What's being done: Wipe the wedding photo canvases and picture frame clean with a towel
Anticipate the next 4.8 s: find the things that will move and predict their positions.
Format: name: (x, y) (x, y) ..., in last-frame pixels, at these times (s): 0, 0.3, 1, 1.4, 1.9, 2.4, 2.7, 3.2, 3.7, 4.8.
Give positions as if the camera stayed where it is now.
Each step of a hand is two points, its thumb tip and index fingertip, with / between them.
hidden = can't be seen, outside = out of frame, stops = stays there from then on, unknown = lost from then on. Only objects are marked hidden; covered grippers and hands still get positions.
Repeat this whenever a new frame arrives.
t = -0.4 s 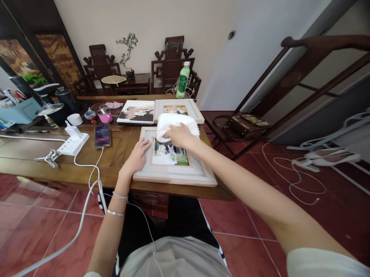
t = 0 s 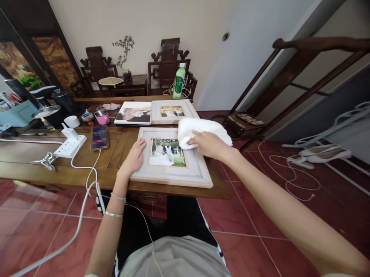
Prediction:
fluffy white towel: (202, 133) (213, 164) (194, 145) (189, 152) (190, 152) (180, 130) (176, 147) (170, 138) (168, 155) (163, 153)
right hand: (201, 145)/(188, 145) (222, 180)/(198, 182) (191, 159)/(176, 156) (187, 164)/(169, 159) (185, 168)/(168, 163) (173, 145)/(161, 137) (177, 161)/(159, 160) (171, 153)/(153, 149) (172, 170)/(153, 173) (163, 169)/(147, 169)

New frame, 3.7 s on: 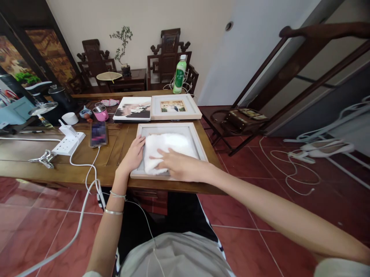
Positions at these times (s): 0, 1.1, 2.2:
fluffy white towel: (168, 152) (164, 149) (212, 159)
right hand: (173, 166)/(153, 170) (163, 165)/(147, 166) (216, 181)/(189, 181)

